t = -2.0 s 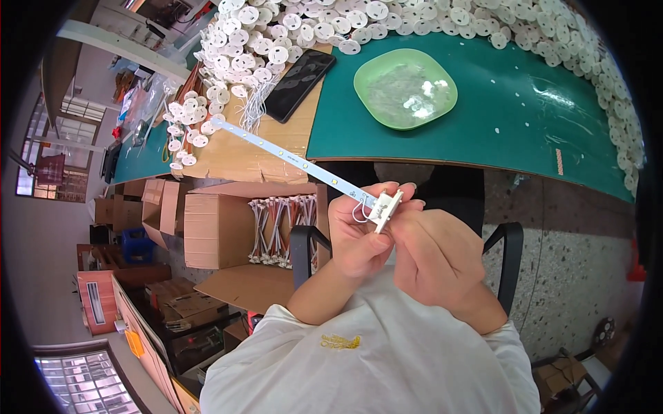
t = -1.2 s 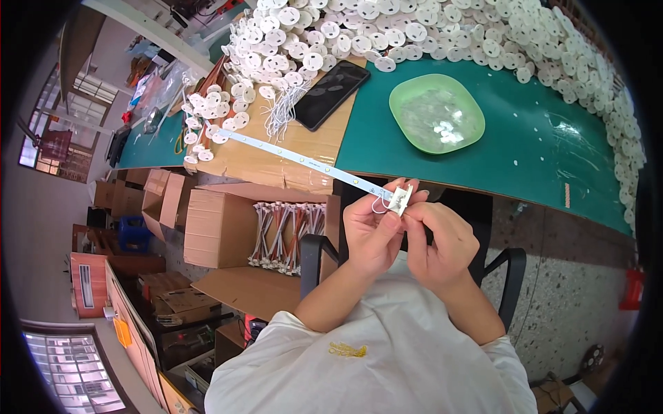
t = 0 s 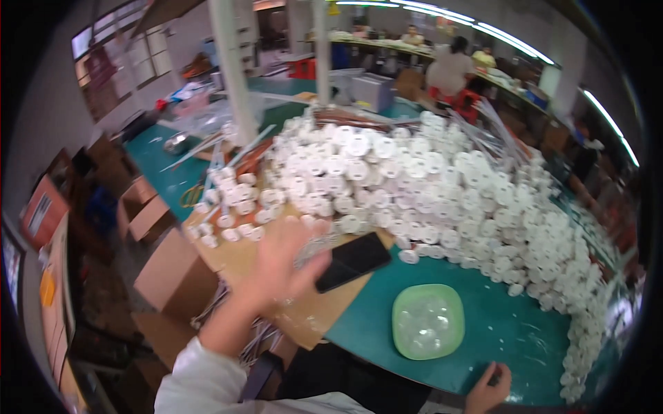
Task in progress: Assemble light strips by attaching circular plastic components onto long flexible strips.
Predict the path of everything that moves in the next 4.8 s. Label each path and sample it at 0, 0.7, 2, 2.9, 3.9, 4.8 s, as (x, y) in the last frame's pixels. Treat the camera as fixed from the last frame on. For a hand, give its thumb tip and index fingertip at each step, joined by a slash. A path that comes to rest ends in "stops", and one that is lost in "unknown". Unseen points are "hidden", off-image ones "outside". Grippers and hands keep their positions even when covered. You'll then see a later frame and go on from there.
left hand: (320, 251)/(321, 228) (313, 275)/(317, 274) (349, 311)/(347, 308) (353, 314)/(352, 311) (357, 310)/(356, 311) (366, 334)/(367, 312)
right hand: (494, 366)/(499, 366) (488, 366)/(491, 368) (486, 366)/(489, 369) (486, 368)/(490, 368) (541, 370)/(538, 373) (512, 137)/(527, 106)

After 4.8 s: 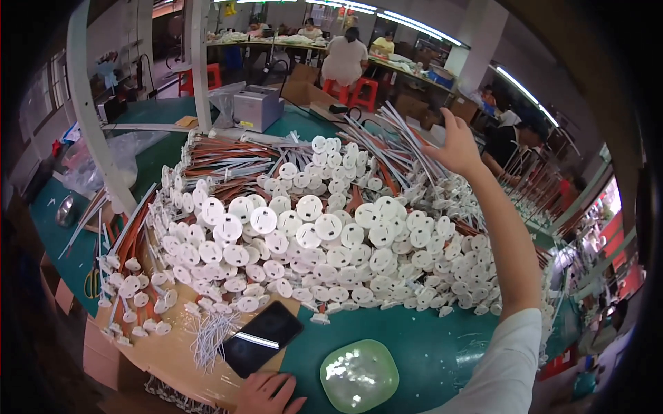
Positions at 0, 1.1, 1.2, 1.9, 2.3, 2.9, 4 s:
bundle of orange and white LED strips with round bases: (420, 153) (443, 153) (445, 153) (519, 135) (540, 272) (457, 285) (459, 287)
right hand: (426, 149)/(445, 109) (435, 140)/(439, 135) (438, 139)/(441, 134) (528, 97)/(527, 97) (559, 196)/(557, 197) (461, 254)/(487, 244) (502, 198)/(529, 178)

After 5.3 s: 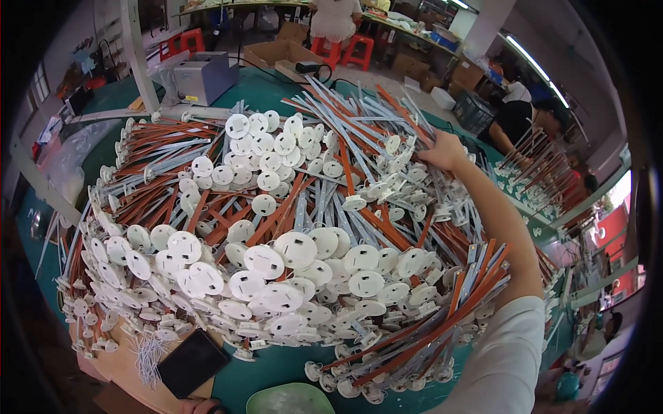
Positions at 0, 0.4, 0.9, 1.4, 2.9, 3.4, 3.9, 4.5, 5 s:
bundle of orange and white LED strips with round bases: (433, 155) (435, 152) (441, 161) (438, 164) (458, 150) (458, 152) (445, 161) stops
right hand: (419, 158)/(435, 135) (424, 160)/(436, 146) (416, 158)/(430, 118) (420, 156)/(429, 151) (442, 139)/(441, 135) (442, 140)/(442, 137) (425, 151)/(424, 142) (430, 147)/(433, 136) (427, 156)/(432, 142)

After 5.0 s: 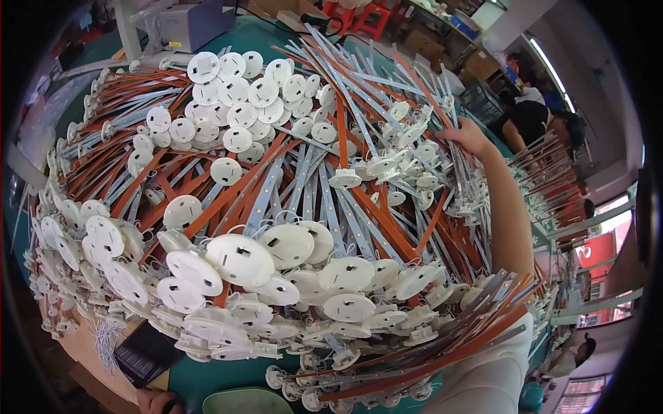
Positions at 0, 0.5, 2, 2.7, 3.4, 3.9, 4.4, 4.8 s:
bundle of orange and white LED strips with round bases: (456, 150) (478, 143) hidden hidden hidden (539, 404) outside outside
left hand: outside/(177, 404) outside/(179, 408) (193, 412)/(183, 406) (499, 386)/(491, 366) (527, 327)/(517, 319) outside/(559, 394) outside/(582, 382) outside/(567, 383)
right hand: (438, 135)/(444, 122) (467, 125)/(478, 117) unknown

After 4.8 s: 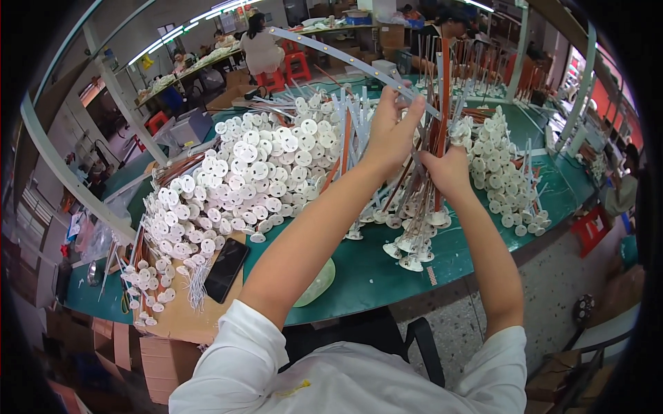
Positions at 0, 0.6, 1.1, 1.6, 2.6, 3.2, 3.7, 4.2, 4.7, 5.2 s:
bundle of orange and white LED strips with round bases: (348, 153) (348, 153) (348, 153) (348, 153) (348, 153) (348, 153) (348, 153) (348, 153) (348, 153) (348, 177)
bundle of orange and white LED strips with round bases: (430, 166) (436, 182) (433, 193) (425, 196) (438, 202) (459, 210) (475, 231) (478, 234) (460, 216) (406, 151)
left hand: (420, 100)/(407, 85) (417, 73)/(431, 94) (431, 93)/(433, 118) (442, 130)/(420, 99) (475, 173)/(439, 143) (464, 208)/(456, 185) (440, 188)/(439, 182) (428, 202)/(434, 194) (424, 151)/(418, 165) (366, 159)/(345, 137)
right hand: (423, 154)/(427, 147) (430, 172)/(435, 158) (427, 186)/(440, 156) (439, 180)/(449, 175) (423, 199)/(449, 165) (450, 194)/(478, 168) (468, 216)/(489, 201) (469, 224)/(500, 206) (456, 197)/(492, 181) (393, 139)/(427, 119)

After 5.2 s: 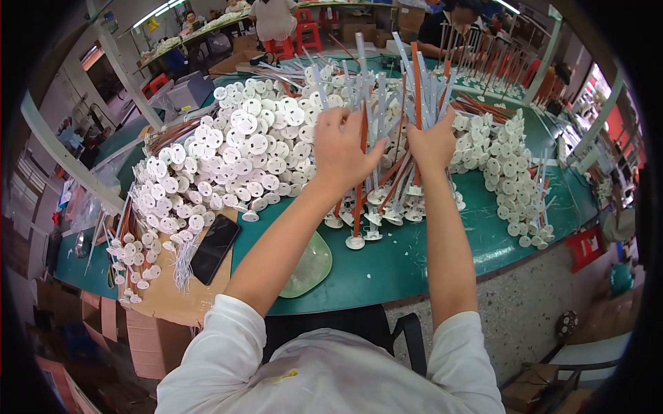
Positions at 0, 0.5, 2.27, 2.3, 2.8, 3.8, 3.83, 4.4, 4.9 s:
bundle of orange and white LED strips with round bases: (357, 160) (351, 161) (367, 180) (366, 182) (369, 179) (407, 175) (409, 174) (413, 181) (420, 175)
bundle of orange and white LED strips with round bases: (423, 140) (424, 140) (406, 172) (407, 174) (404, 172) (432, 171) (435, 171) (452, 173) (457, 174)
left hand: (379, 143)/(359, 116) (350, 141)/(310, 121) (397, 203)/(395, 155) (398, 203)/(396, 157) (406, 176)/(397, 156) (420, 184)/(397, 156) (423, 183)/(400, 155) (418, 203)/(386, 168) (434, 206)/(407, 156)
right hand: (411, 124)/(450, 108) (411, 153)/(449, 117) (386, 172)/(423, 118) (386, 171)/(423, 116) (383, 148)/(404, 103) (415, 206)/(445, 169) (418, 205)/(446, 168) (459, 200)/(505, 177) (495, 202)/(498, 205)

